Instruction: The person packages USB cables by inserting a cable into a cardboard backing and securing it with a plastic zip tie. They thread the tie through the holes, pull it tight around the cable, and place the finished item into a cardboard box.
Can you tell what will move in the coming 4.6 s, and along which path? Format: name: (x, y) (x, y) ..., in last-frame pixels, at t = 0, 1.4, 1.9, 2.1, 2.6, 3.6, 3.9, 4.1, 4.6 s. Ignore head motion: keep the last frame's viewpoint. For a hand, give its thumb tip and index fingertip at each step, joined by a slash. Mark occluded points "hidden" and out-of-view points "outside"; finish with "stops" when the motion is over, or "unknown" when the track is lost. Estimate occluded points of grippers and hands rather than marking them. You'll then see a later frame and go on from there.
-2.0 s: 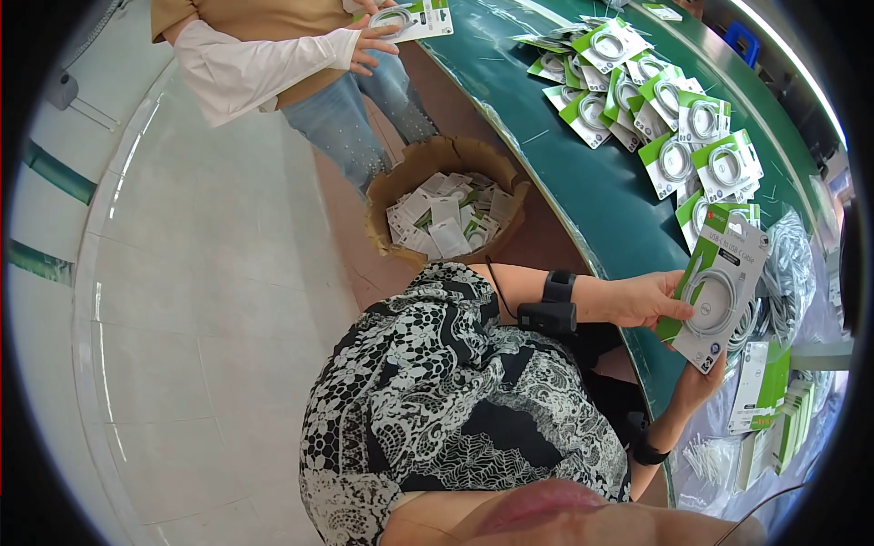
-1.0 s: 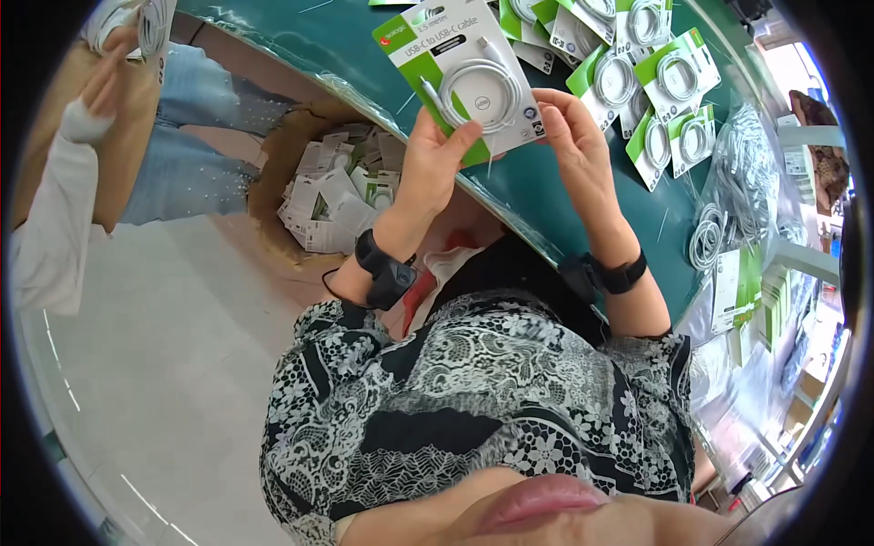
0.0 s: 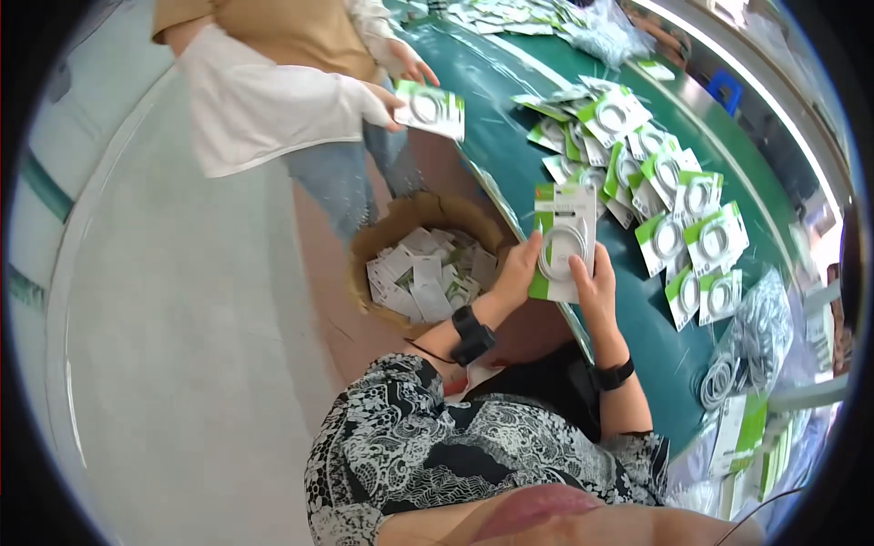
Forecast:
green-and-white USB cable card: (564, 243) (641, 291) (658, 323) stops
green-and-white USB cable card: (429, 109) (435, 151) (564, 199) (625, 252) (647, 309) (651, 290) (656, 290) (650, 286) (640, 279)
left hand: (535, 232)/(554, 239) (419, 157)/(432, 169) (514, 193)/(546, 180) (565, 282)/(585, 247) (613, 283)/(621, 280) (622, 285)/(625, 272) (622, 293)/(622, 273) (615, 299)/(614, 279) (617, 297)/(618, 281)
right hand: (575, 255)/(575, 240) (658, 304)/(657, 296) (617, 264)/(625, 240) (641, 257)/(633, 249) (690, 273)/(679, 263) (638, 303)/(650, 295) (642, 295)/(650, 287) (642, 299)/(649, 294) (644, 292)/(649, 285)

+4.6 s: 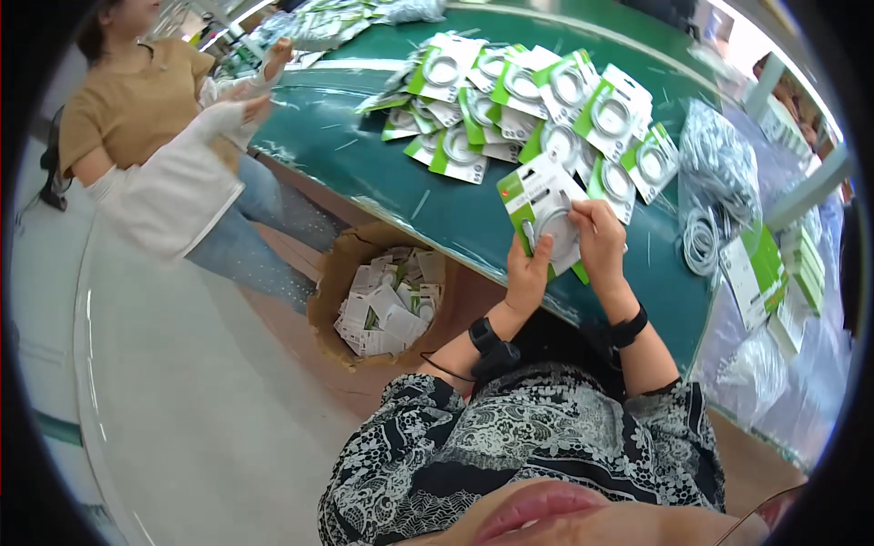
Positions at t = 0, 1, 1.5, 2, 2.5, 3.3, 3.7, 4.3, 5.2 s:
green-and-white USB cable card: (582, 268) (582, 268) (582, 268) (589, 247) (572, 237) (552, 254) (546, 269) (513, 277) (558, 257)
green-and-white USB cable card: (546, 213) (535, 216) (460, 145) (381, 186) stops
left hand: (547, 236)/(542, 219) (534, 229)/(528, 208) (442, 173)/(439, 159) (436, 182)/(424, 171) (542, 275)/(544, 252) (512, 248)/(529, 235) (532, 252)/(540, 242) (539, 271)/(542, 272) (523, 244)/(534, 231)
right hand: (575, 214)/(576, 205) (550, 211)/(557, 206) (591, 219)/(598, 200) (612, 223)/(617, 214) (574, 237)/(571, 233) (570, 255)/(571, 250) (569, 230)/(580, 203) (552, 258)/(544, 248) (569, 236)/(566, 219)

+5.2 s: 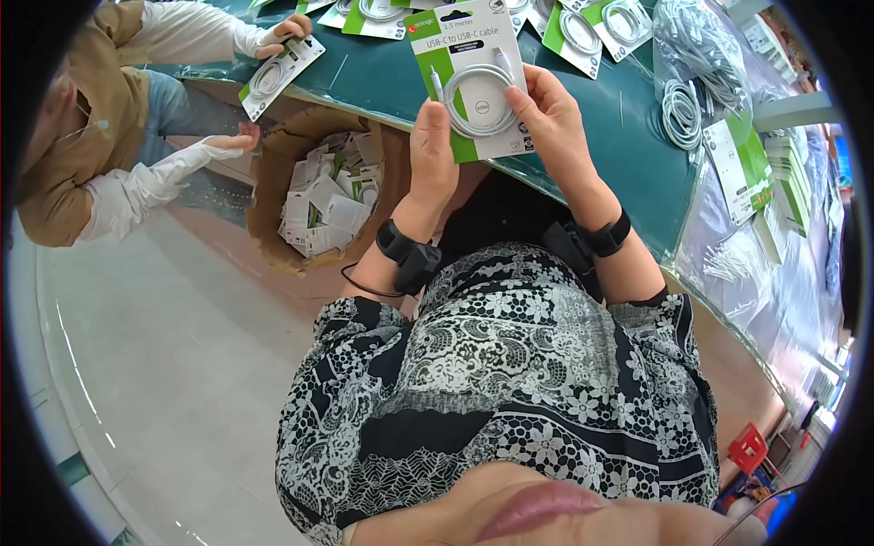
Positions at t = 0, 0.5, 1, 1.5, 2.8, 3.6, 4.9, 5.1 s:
green-and-white USB cable card: (471, 82) (464, 74) (449, 70) (450, 76) (416, 67) (426, 71) (472, 66) (470, 67)
left hand: (444, 102)/(461, 86) (455, 97)/(464, 79) (458, 97)/(469, 75) (466, 100)/(472, 83) (410, 111)/(409, 97) (433, 101)/(435, 84) (486, 98)/(489, 107) (480, 96)/(487, 107)
right hand: (508, 87)/(503, 70) (494, 85)/(494, 70) (487, 118)/(482, 96) (506, 115)/(499, 95) (719, 258)/(719, 251) (759, 267)/(761, 256) (565, 132)/(562, 123) (563, 135)/(560, 126)

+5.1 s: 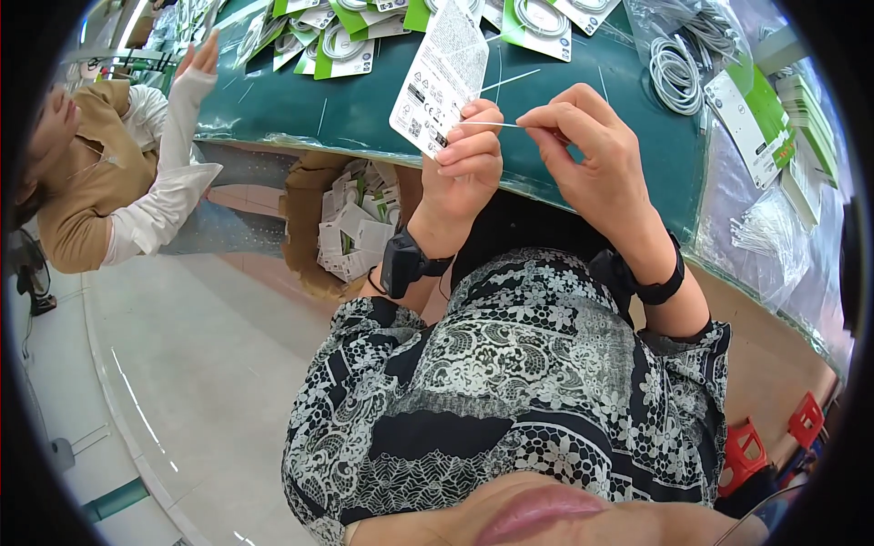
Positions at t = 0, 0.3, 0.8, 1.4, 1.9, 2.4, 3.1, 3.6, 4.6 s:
green-and-white USB cable card: (441, 78) (446, 77) (496, 55) (488, 36) (510, 34) (502, 28) (617, 170) (619, 156) (500, 30)
white plastic zip tie: (492, 124) (487, 124) (511, 108) (535, 92) (562, 123) (533, 110) (546, 143) (541, 120) (537, 96)
left hand: (453, 105)/(462, 115) (454, 103)/(465, 114) (480, 77)/(503, 62) (506, 77)/(491, 52) (494, 80)/(515, 62) (513, 83)/(515, 65) (531, 123)/(556, 114) (525, 113)/(550, 99) (517, 101)/(501, 71)
right hand: (540, 129)/(532, 120) (534, 129)/(528, 119) (546, 98)/(546, 82) (569, 108)/(553, 93) (566, 113)/(556, 102) (549, 109)/(539, 96) (647, 160)/(602, 127) (597, 139)/(577, 103) (559, 105)/(551, 88)

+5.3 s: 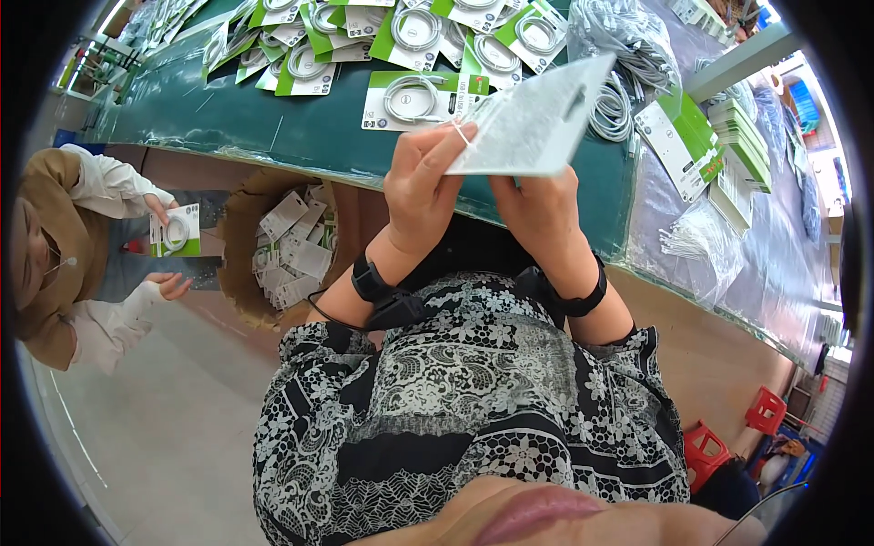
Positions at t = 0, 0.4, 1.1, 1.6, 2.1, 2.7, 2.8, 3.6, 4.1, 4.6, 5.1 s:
green-and-white USB cable card: (530, 120) (480, 119) (500, 139) (492, 135) (460, 117) (379, 95) (299, 68) (258, 94) stops
green-and-white USB cable card: (423, 101) (423, 101) (423, 101) (423, 101) (423, 101) (423, 101) (423, 101) (450, 76) (516, 128) (494, 120) (487, 133)
white plastic zip tie: (464, 135) (483, 187) (501, 202) (494, 195) (469, 169) hidden hidden hidden hidden hidden hidden
left hand: (463, 152)/(467, 123) (469, 183)/(462, 149) (490, 192)/(495, 162) (475, 184)/(478, 155) (444, 160)/(455, 143) (357, 121)/(368, 113) (283, 94)/(288, 88) (379, 90)/(383, 82) (433, 131)/(450, 122) (463, 141)/(467, 123) (474, 150)/(469, 126)
right hand: (493, 162)/(492, 145) (526, 165)/(530, 142) (512, 196)/(516, 165) (507, 171)/(507, 149) (486, 169)/(483, 144) (474, 153)/(469, 141) (479, 150)/(475, 145) (460, 167)/(461, 164) (517, 118)/(501, 118) (506, 127)/(495, 117) (484, 143)/(487, 111)

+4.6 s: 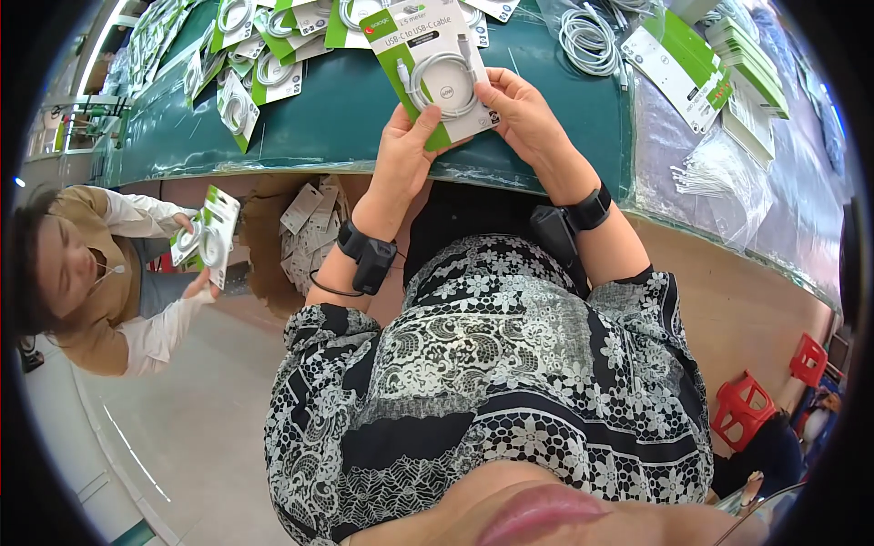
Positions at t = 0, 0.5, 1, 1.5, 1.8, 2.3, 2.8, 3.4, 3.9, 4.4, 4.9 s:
green-and-white USB cable card: (433, 71) (433, 87) (429, 83) (422, 92) (443, 123) (473, 195) (492, 221) (506, 237) (503, 234) (505, 240) (505, 249)
left hand: (435, 105)/(438, 87) (450, 112)/(443, 89) (461, 111)/(453, 87) (397, 94)/(352, 71) (448, 117)/(393, 51) (482, 178)/(455, 141) (488, 201)/(480, 171) (493, 209)/(497, 202) (491, 209)/(488, 201) (495, 223)/(490, 212) (497, 232)/(485, 223)
right hand: (478, 81)/(467, 75) (461, 103)/(458, 70) (462, 80)/(472, 62) (474, 94)/(482, 71) (485, 101)/(488, 87) (512, 173)/(510, 161) (511, 203)/(510, 191) (515, 218)/(516, 211) (518, 220)/(522, 211) (517, 226)/(517, 218) (513, 234)/(513, 227)

